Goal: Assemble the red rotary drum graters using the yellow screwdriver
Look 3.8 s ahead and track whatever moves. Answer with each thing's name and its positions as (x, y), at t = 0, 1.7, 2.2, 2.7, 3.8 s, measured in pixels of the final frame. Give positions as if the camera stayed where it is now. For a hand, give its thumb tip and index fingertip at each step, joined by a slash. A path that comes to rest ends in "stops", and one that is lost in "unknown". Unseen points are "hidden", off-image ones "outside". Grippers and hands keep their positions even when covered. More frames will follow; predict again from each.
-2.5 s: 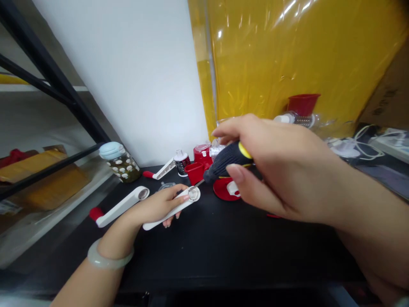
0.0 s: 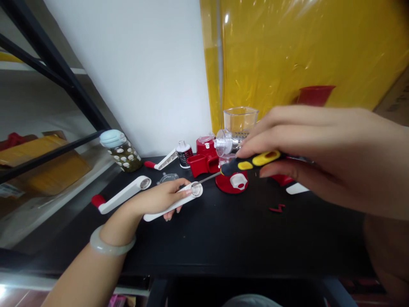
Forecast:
yellow and black screwdriver: (238, 166) (240, 167) (236, 175) hidden (238, 171)
right hand: (265, 163)/(247, 166) (259, 175)/(244, 150) (243, 183)/(258, 169) unknown

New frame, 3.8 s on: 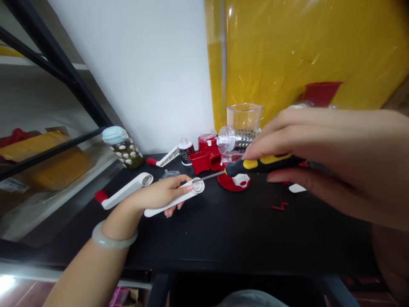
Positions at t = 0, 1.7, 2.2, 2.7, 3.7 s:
yellow and black screwdriver: (242, 166) hidden (240, 173) (240, 181) hidden

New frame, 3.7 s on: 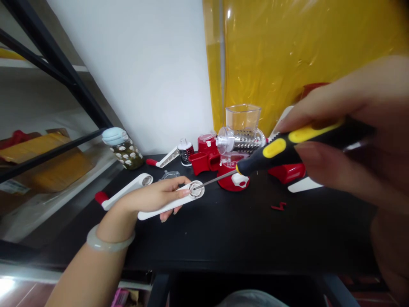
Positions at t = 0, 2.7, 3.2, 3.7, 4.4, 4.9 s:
yellow and black screwdriver: hidden hidden (251, 161) (300, 137) (231, 203) (223, 200)
white crank handle: (174, 204) (177, 207) (177, 206) (163, 179) (199, 152) (203, 155)
left hand: (193, 190)/(191, 196) (197, 194)/(193, 200) (197, 191)/(193, 197) (179, 164)/(178, 160) (207, 149)/(203, 137) (208, 153)/(204, 141)

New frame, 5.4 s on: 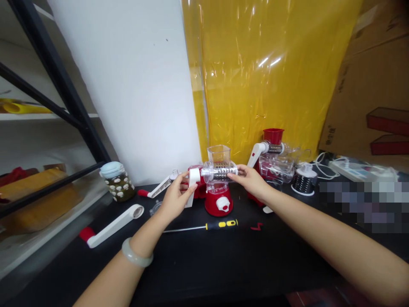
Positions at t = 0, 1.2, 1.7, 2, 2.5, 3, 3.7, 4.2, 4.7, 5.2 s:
left hand: (196, 185)/(192, 174) (196, 183)/(196, 175) (194, 185)/(193, 175) (193, 185)/(191, 175) (194, 186)/(194, 175) (197, 185)/(197, 180) (198, 182)/(199, 172) (189, 181)/(190, 173) (191, 184)/(195, 177) (196, 184)/(199, 179)
right hand: (227, 175)/(228, 172) (228, 161)/(230, 172) (227, 165)/(231, 177) (227, 166)/(234, 179) (226, 169)/(232, 181) (228, 166)/(231, 178) (229, 165)/(230, 175) (234, 178)/(226, 176) (231, 181)/(232, 182) (236, 169)/(234, 166)

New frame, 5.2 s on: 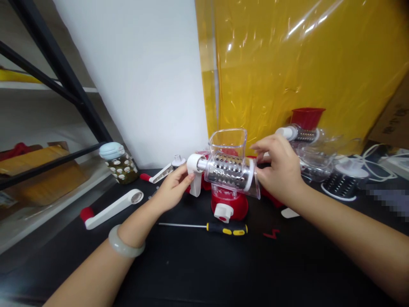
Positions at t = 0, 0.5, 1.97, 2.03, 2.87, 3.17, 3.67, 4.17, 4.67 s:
left hand: (197, 174)/(202, 169) (191, 172)/(198, 165) (197, 176)/(202, 160) (198, 175)/(203, 160) (197, 174)/(200, 156) (199, 174)/(200, 153) (199, 173)/(199, 151) (200, 173)/(199, 151) (202, 172)/(202, 149)
right hand: (251, 160)/(249, 155) (238, 153)/(223, 127) (234, 155)/(222, 141) (236, 155)/(224, 140) (245, 150)/(246, 126) (241, 159)/(254, 141) (241, 161)/(253, 152) (240, 158)/(251, 154) (241, 153)/(251, 154)

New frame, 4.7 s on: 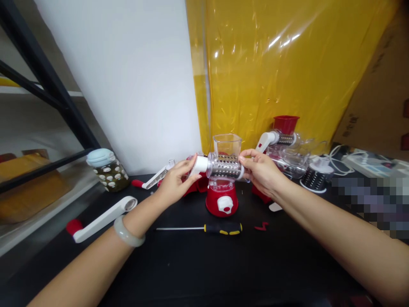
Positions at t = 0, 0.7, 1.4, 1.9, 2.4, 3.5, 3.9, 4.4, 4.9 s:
right hand: (234, 157)/(242, 158) (235, 155)/(240, 155) (248, 171)/(238, 153) (244, 165)/(239, 153) (244, 164)/(238, 155) (246, 163)/(248, 168) (242, 161)/(235, 160) (242, 163)/(244, 167) (240, 164)/(245, 171)

